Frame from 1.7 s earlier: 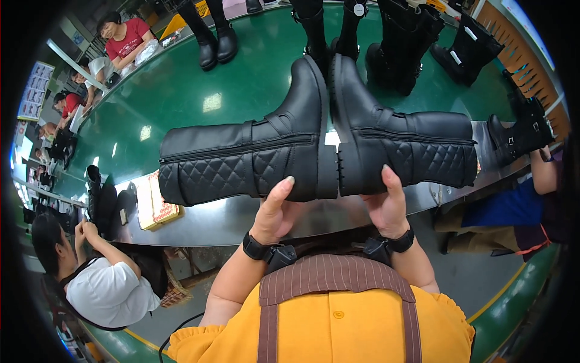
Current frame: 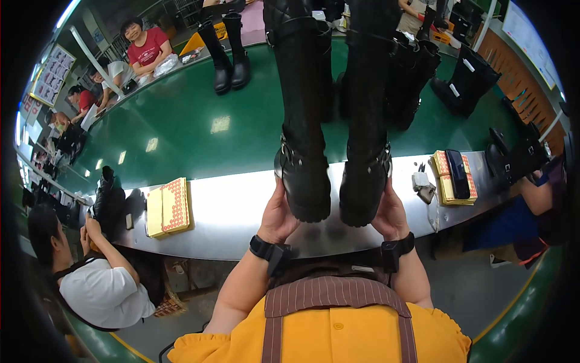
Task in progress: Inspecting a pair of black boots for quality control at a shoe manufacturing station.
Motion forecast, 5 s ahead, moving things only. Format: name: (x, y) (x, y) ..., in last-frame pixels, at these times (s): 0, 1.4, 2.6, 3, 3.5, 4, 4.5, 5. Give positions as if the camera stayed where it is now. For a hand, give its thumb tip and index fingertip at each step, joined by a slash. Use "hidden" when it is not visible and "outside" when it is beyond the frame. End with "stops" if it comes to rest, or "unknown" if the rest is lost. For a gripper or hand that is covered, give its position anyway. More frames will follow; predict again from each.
black quilted buckle boot: (304, 118) (290, 109) (292, 155) (304, 161) (278, 170) (281, 167) (323, 154) (331, 155)
black quilted buckle boot: (367, 118) (360, 106) (327, 162) (331, 170) (318, 185) (317, 189) (371, 162) (382, 172)
small round red sticker: hidden hidden hidden hidden (465, 178) (463, 179) (426, 96) (362, 79)
left hand: (275, 176)/(304, 167) (271, 183)/(281, 169) (276, 185)/(303, 181) (286, 182)/(308, 180) (280, 195)/(295, 199) (277, 195)/(295, 197) (292, 178)/(321, 177) (295, 179)/(325, 179)
right hand: (388, 180)/(367, 172) (389, 180)/(371, 171) (360, 192)/(377, 168) (420, 187)/(421, 188) (466, 184)/(467, 180) (463, 182)/(465, 180) (443, 97)/(442, 93) (379, 80)/(375, 66)

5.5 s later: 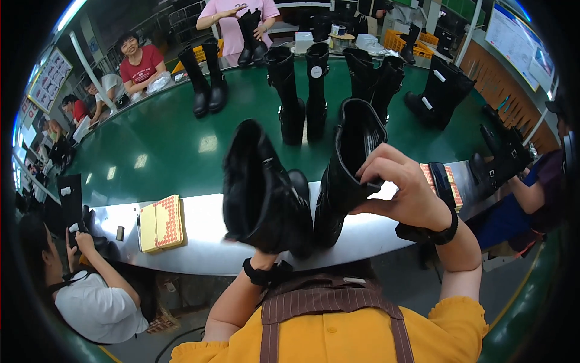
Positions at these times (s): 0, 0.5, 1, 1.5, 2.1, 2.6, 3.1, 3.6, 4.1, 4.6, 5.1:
black quilted buckle boot: (267, 200) (291, 174) (261, 166) (308, 177) (376, 71) outside (316, 39) (299, 60) stops
black quilted buckle boot: (346, 177) (337, 190) (300, 200) (342, 152) (416, 134) outside (324, 40) (302, 52) stops
black quilted buckle boot: (287, 95) (287, 95) (287, 95) (287, 95) (287, 95) (287, 95) (287, 95) (287, 95) (272, 102) (262, 172) (257, 190)
black quilted boot with round tag: (317, 91) (317, 91) (317, 91) (317, 91) (317, 91) (317, 91) (317, 91) (317, 91) (301, 112) (364, 172) (400, 178)
small round red sticker: (307, 146) (283, 174) (223, 160) (284, 171) (324, 16) outside (330, 28) (290, 17) hidden hidden hidden
left hand: (290, 208)/(251, 187) (327, 247)/(288, 205) (308, 219)/(281, 200) (336, 218)/(315, 199) (272, 196)/(263, 173) (242, 190)/(245, 190) (250, 196)/(250, 198) (257, 190)/(257, 192) (274, 185)/(253, 167) (284, 210)/(270, 191) (288, 219)/(275, 206)
right hand: (359, 209)/(367, 185) (341, 230)/(357, 208) (347, 226)/(364, 171) (317, 225)/(309, 163) outside outside (332, 44)/(333, 30) (269, 78)/(270, 54) (274, 92)/(294, 79) (382, 129)/(373, 92) (426, 200)/(445, 155)

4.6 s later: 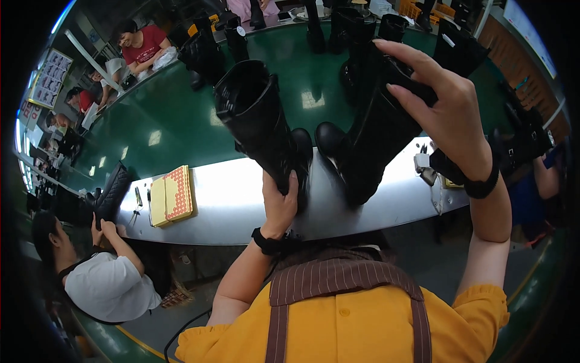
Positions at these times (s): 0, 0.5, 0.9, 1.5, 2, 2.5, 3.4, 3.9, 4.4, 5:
black quilted buckle boot: (270, 136) (266, 155) (269, 155) (285, 143) (285, 143) (285, 143) (271, 164) (276, 164) (278, 154) (279, 174)
black quilted boot with round tag: (376, 134) (416, 143) (416, 143) (405, 152) (427, 147) stops
left hand: (293, 175)/(279, 156) (298, 185)/(283, 172) (308, 194)/(279, 173) unknown
right hand: (395, 86)/(382, 44) (444, 169)/(466, 120) (410, 195)/(435, 158) (383, 185)/(410, 159) (398, 183)/(416, 164) (398, 213)/(407, 205) (273, 129)/(285, 152) (290, 144)/(299, 162) (300, 154)/(303, 168) (298, 132)/(304, 111)

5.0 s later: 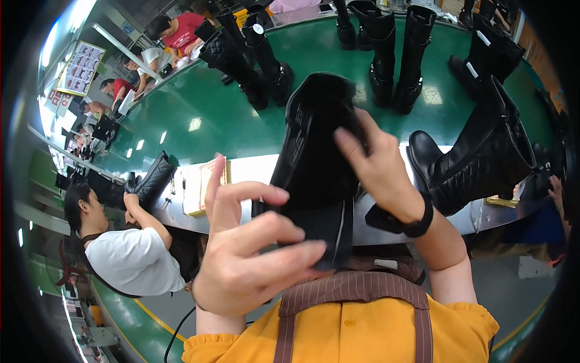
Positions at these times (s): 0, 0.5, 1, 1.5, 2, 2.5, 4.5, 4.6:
black quilted buckle boot: (317, 172) (321, 151) (302, 160) (306, 160) (298, 163) (291, 159) (320, 183) (318, 183)
black quilted boot with round tag: (471, 156) (471, 156) (471, 156) (471, 156) (471, 156) (468, 148) (440, 153) (440, 153)
left hand: (317, 281)/(315, 248) (311, 236)/(252, 169) (342, 203)/(306, 181) (349, 218)/(336, 202) (339, 211)/(324, 197) (334, 207)/(307, 183) (361, 230)/(357, 217) (360, 230)/(355, 219)
right hand: (340, 134)/(347, 111) (359, 120)/(348, 119) (353, 204)/(359, 199) (357, 183)/(356, 211) (398, 231)/(416, 221) (429, 197)/(447, 177) (480, 96)/(468, 123) (480, 98)/(469, 123)

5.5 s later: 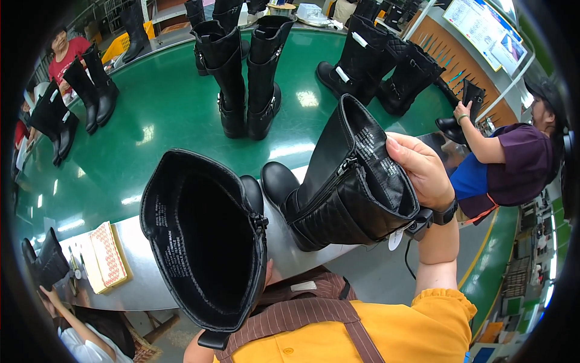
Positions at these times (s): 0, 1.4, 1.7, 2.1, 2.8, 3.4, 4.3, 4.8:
black quilted buckle boot: (208, 238) (220, 227) (207, 231) (179, 229) (176, 248) (163, 240) (298, 242) (258, 260)
black quilted boot with round tag: (343, 186) (343, 192) (338, 188) (342, 179) (325, 206) (352, 196) (363, 225) (341, 239)
left hand: (265, 268)/(258, 260) (150, 253)/(128, 172) (169, 322)/(120, 235) (254, 263)/(240, 245) (223, 267)/(228, 235) (241, 249)/(238, 230) (216, 217)/(206, 183) (207, 206)/(234, 191)
right hand: (389, 137)/(368, 145) (396, 158)/(387, 135) (381, 199)/(371, 177) (299, 236)/(301, 216) (318, 231)/(289, 223) (288, 239)/(282, 212) (290, 190)/(273, 176) (293, 200)/(277, 172)

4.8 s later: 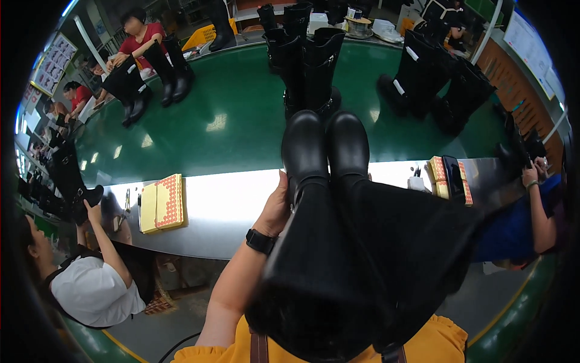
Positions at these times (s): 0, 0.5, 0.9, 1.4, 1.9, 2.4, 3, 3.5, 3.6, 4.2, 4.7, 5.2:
black quilted buckle boot: (313, 231) (305, 257) (310, 260) (310, 257) (331, 180) (270, 112) (271, 115) (272, 111) (272, 112) (344, 157) (414, 138) (342, 27)
black quilted boot with round tag: (390, 227) (372, 250) (382, 253) (379, 248) (419, 184) (353, 104) (350, 106) (354, 105) (355, 106) (400, 164) (399, 105) (360, 24)
left hand: (283, 173)/(307, 170) (276, 189)/(306, 187) (275, 195)/(311, 190) (273, 195)/(308, 189) (277, 179)/(304, 178) (249, 181)/(273, 168) (249, 182)/(270, 168) (255, 187)/(268, 170) (257, 189)/(268, 172) (317, 197)/(338, 194) (314, 177)/(333, 181) (273, 176)/(287, 176)
right hand: (356, 182)/(347, 160) (362, 200)/(359, 149) (338, 167)/(357, 138) (355, 148)/(353, 133) (362, 184)/(336, 184) (385, 179)/(363, 170) (381, 176)/(360, 172) (379, 183)/(361, 171) (379, 185)/(361, 171) (377, 237)/(373, 179) (380, 181)/(382, 157) (326, 53)/(347, 45)

